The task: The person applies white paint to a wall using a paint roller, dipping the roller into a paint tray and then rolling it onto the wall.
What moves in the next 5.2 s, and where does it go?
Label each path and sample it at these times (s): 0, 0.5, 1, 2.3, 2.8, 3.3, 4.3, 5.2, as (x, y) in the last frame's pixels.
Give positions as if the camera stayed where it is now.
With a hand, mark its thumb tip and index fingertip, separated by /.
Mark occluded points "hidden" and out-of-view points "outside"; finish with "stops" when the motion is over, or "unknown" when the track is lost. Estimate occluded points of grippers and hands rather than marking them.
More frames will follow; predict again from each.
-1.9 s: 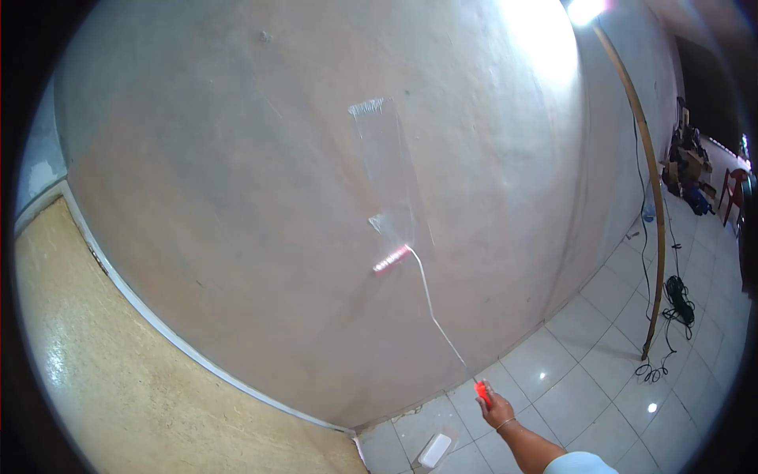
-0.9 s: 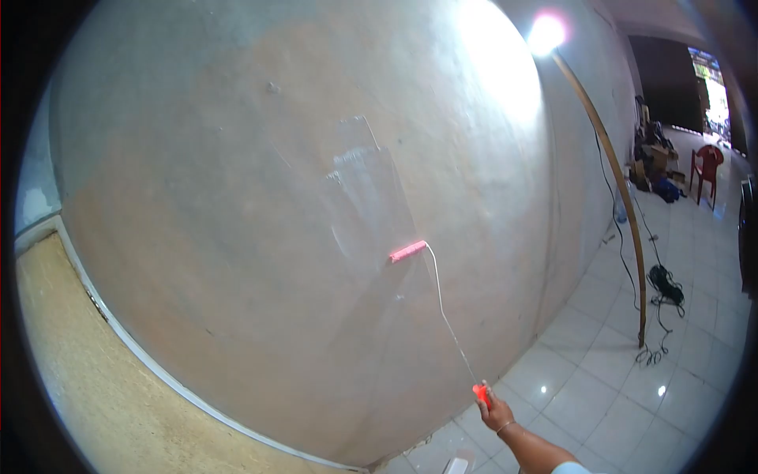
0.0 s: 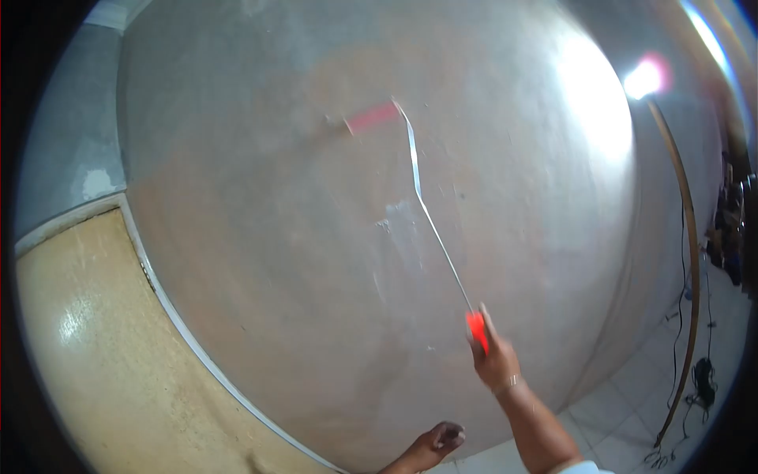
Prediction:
pink paint roller with long metal shaft and orange handle: (423, 205) (385, 154) (380, 194) (335, 184) (330, 189) (380, 268) (440, 359) (405, 310)
left hand: (459, 442)/(456, 434) (427, 451)/(422, 442) (376, 469)/(376, 463) outside outside unknown
right hand: (475, 347)/(491, 315) (437, 303)/(453, 268) (425, 347)/(444, 314) (386, 329)/(402, 301) (381, 332)/(400, 302) unknown

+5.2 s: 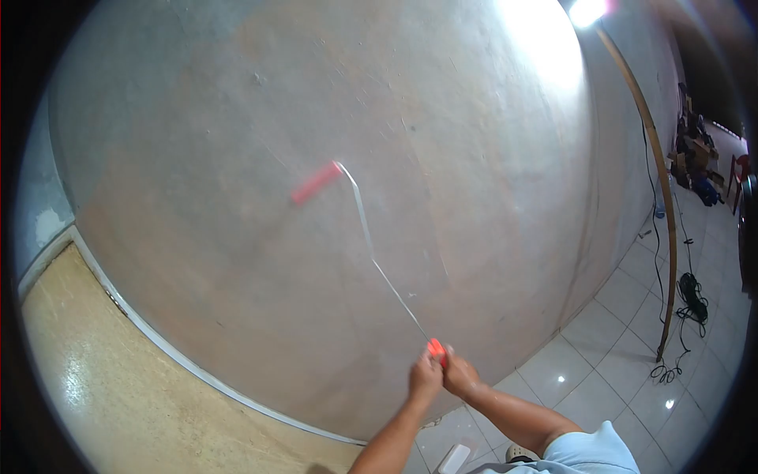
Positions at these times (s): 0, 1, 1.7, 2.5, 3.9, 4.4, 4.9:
pink paint roller with long metal shaft and orange handle: (375, 262) (467, 330) (453, 341) (384, 301) (265, 139) (276, 97) (383, 198)
left hand: (442, 356)/(438, 355) (510, 394)/(504, 394) (494, 403)/(489, 404) (458, 373)/(454, 375) (350, 257)/(348, 268) (382, 198)/(380, 217) (455, 312)/(448, 316)
right hand: (442, 368)/(448, 355) (504, 404)/(515, 390) (491, 412)/(500, 400) (455, 387)/(463, 371) (351, 277)/(364, 265) (389, 226)/(399, 215) (448, 329)/(453, 309)

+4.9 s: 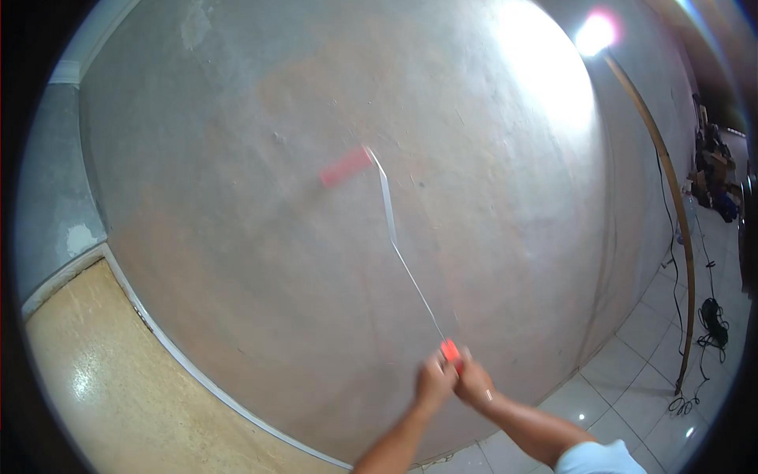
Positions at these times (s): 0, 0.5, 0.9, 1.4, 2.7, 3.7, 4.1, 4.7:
pink paint roller with long metal shaft and orange handle: (396, 249) (462, 336) (375, 138) (410, 190) (327, 148) (354, 297) (369, 291) (368, 234)
left hand: (458, 357)/(452, 360) (502, 409)/(497, 409) (449, 254)/(442, 265) (475, 313)/(469, 320) (374, 271)/(372, 278) (406, 397)/(402, 395) (420, 395)/(414, 396) (457, 333)/(454, 336)
right hand: (451, 372)/(458, 354) (494, 421)/(501, 411) (448, 271)/(453, 261) (468, 330)/(477, 314) (374, 288)/(386, 275) (399, 399)/(405, 386) (414, 401)/(417, 396) (459, 346)/(466, 332)

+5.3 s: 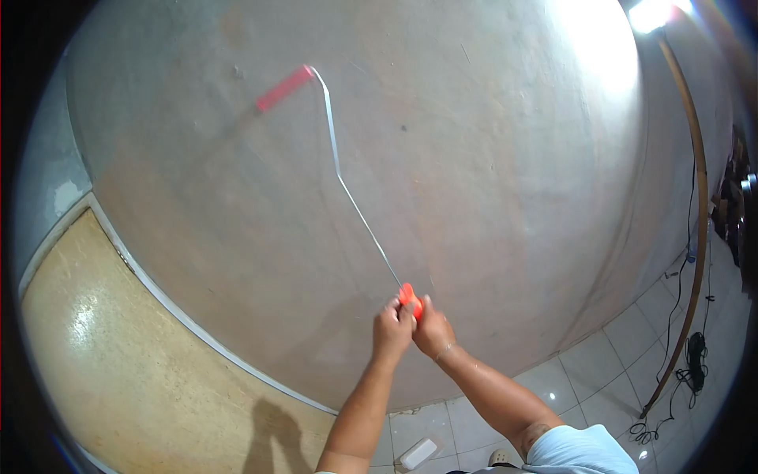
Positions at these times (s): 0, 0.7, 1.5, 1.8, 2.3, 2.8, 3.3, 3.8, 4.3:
pink paint roller with long metal shaft and orange handle: (343, 185) (391, 256) (422, 316) (360, 116) (344, 151) (325, 160) (310, 171) (303, 181) (387, 272)
left hand: (413, 313)/(413, 317) (420, 367)/(419, 364) (432, 397)/(433, 394) (395, 259)/(404, 270) (398, 283)/(408, 294) (389, 291)/(399, 298) (375, 301)/(387, 313) (346, 310)/(359, 325) (426, 373)/(433, 379)
right hand: (414, 328)/(425, 310) (415, 376)/(427, 365) (511, 421)/(519, 414) (531, 388)/(539, 380) (554, 389)/(556, 379) (552, 392)/(557, 382) (551, 393)/(554, 382) (555, 396)/(557, 383) (550, 406)/(557, 395)

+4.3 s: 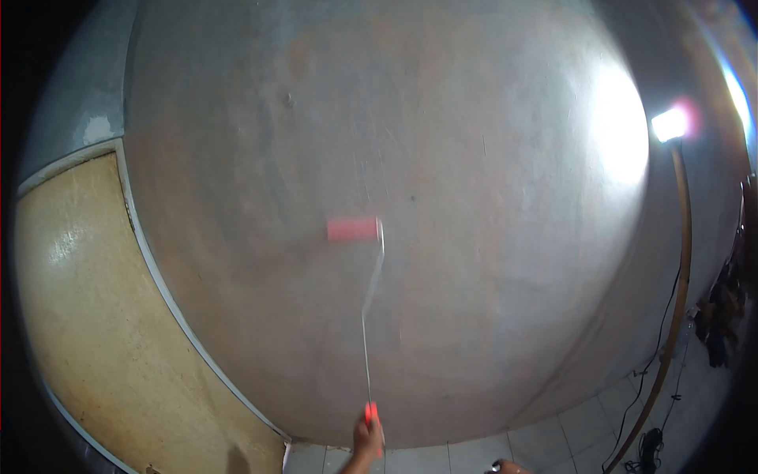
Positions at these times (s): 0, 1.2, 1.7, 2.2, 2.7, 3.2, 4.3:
pink paint roller with long metal shaft and orange handle: (364, 315) (413, 322) (427, 378) (412, 370) (406, 360) (409, 391) outside
left hand: (374, 411)/(379, 419) (418, 413)/(418, 414) (437, 442)/(438, 445) (422, 437)/(422, 437) (406, 436)/(406, 436) (405, 459)/(405, 462) outside
right hand: (484, 470)/(493, 463) (498, 468)/(507, 462) (467, 444)/(472, 435) (476, 465)/(482, 454) outside outside unknown

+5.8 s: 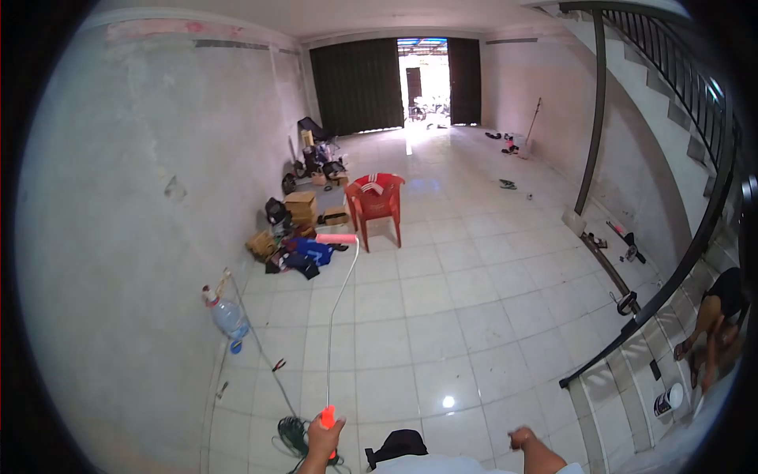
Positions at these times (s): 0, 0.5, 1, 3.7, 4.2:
pink paint roller with long metal shaft and orange handle: (330, 322) (460, 194) (478, 146) (436, 91) (433, 90)
left hand: (343, 420)/(332, 413) (441, 252)/(432, 251) (460, 178)/(454, 179) (427, 130)/(426, 132) (434, 117)/(432, 118)
right hand: (508, 449)/(508, 436) (514, 364)/(516, 359) (492, 230)/(493, 233) (449, 98)/(450, 99) (447, 96)/(447, 98)

